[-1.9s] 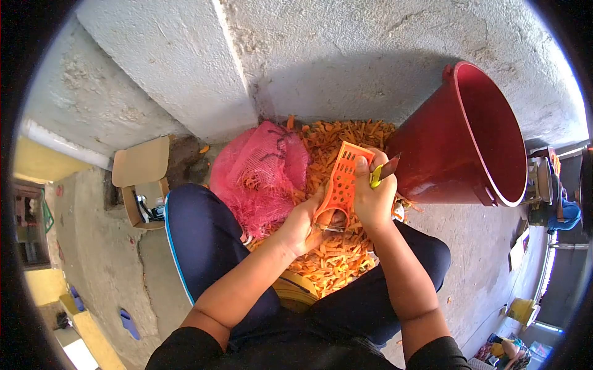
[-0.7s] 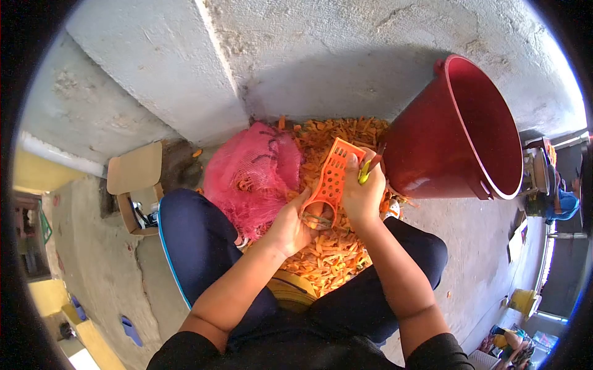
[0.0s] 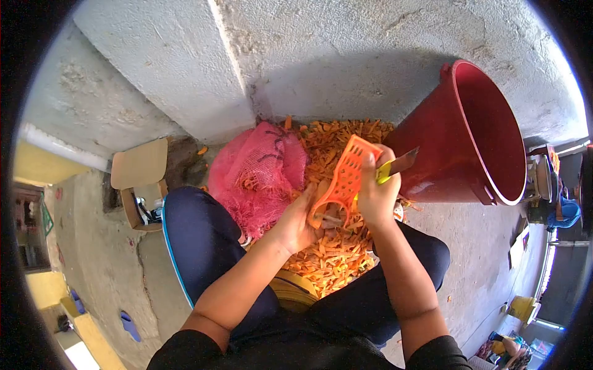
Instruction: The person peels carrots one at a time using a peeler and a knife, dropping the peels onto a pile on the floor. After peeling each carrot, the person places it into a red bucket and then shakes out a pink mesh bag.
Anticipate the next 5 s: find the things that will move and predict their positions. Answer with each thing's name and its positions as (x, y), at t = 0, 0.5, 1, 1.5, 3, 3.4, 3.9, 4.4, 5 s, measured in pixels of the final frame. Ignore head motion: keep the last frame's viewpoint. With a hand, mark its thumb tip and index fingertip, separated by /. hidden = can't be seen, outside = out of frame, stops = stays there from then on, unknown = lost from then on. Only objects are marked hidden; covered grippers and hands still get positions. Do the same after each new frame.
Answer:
orange plastic peeler: (346, 180) (335, 184) (338, 184) (382, 153) (339, 185) (367, 162) (368, 167) (339, 219) (337, 222)
knife with yellow-green handle: (390, 168) (377, 173) (374, 173) (418, 147) (378, 173) (404, 155) (410, 159) (334, 194) (332, 189)
carrot: (319, 207) (318, 213) (323, 213) (327, 216) (321, 214) (326, 214) (324, 201) (309, 187) (313, 186)
left hand: (315, 187)/(336, 193) (312, 190)/(334, 188) (317, 191)/(337, 190) (324, 194)/(334, 212) (315, 190)/(336, 191) (318, 195)/(337, 205) (331, 202)/(332, 197) (310, 198)/(305, 183) (313, 196)/(310, 181)
right hand: (369, 153)/(370, 150) (355, 158)/(358, 155) (355, 159)/(360, 155) (403, 134)/(403, 137) (355, 160)/(359, 156) (389, 142)/(394, 144) (387, 144)/(387, 143) (340, 201)/(343, 195) (339, 196)/(345, 192)

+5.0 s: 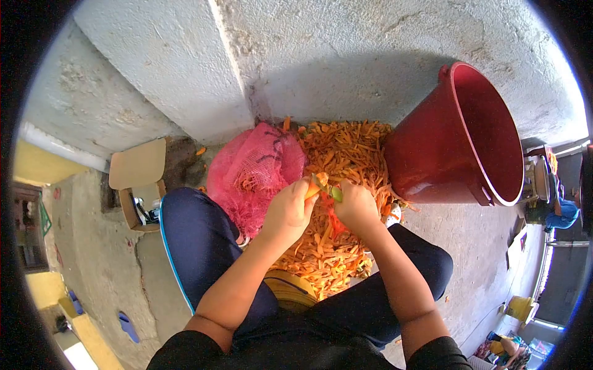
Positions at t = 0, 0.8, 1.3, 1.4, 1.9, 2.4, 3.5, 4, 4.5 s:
orange plastic peeler: (335, 223) (327, 217) (326, 222) (327, 222) (330, 220) (333, 216) (329, 222) (322, 244) hidden
knife with yellow-green handle: (331, 191) (335, 184) (330, 189) (330, 189) (333, 192) (342, 186) (333, 195) hidden hidden
carrot: (312, 187) (306, 184) (308, 185) (308, 184) (308, 181) (314, 186) (309, 187) (332, 207) (540, 139)
left hand: (312, 197)/(310, 182) (313, 191)/(302, 178) (316, 192)/(309, 178) (316, 191)/(309, 179) (314, 188)/(306, 177) (321, 196)/(316, 185) (316, 193)/(312, 181) (338, 217)/(336, 205) (500, 163)/(507, 138)
right hand: (338, 197)/(344, 193) (329, 192)/(331, 191) (327, 197)/(331, 196) (328, 198)/(331, 197) (329, 198)/(334, 202) (334, 192)/(338, 193) (330, 202)/(332, 204) (310, 221)/(306, 212) (316, 232)/(310, 212)

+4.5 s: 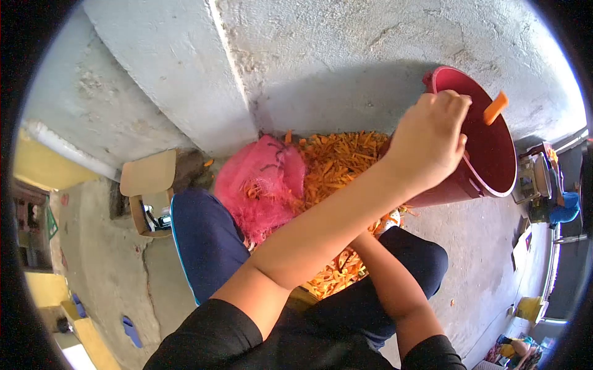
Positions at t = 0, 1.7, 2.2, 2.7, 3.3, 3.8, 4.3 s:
orange plastic peeler: hidden hidden (407, 222) (384, 215) (368, 188) (379, 197) (421, 188)
knife with yellow-green handle: hidden hidden (425, 202) (391, 192) (372, 170) (383, 172) (454, 170)
pink mesh bag: (258, 185) hidden (306, 242) (297, 213) (298, 208) (295, 173) (363, 141)

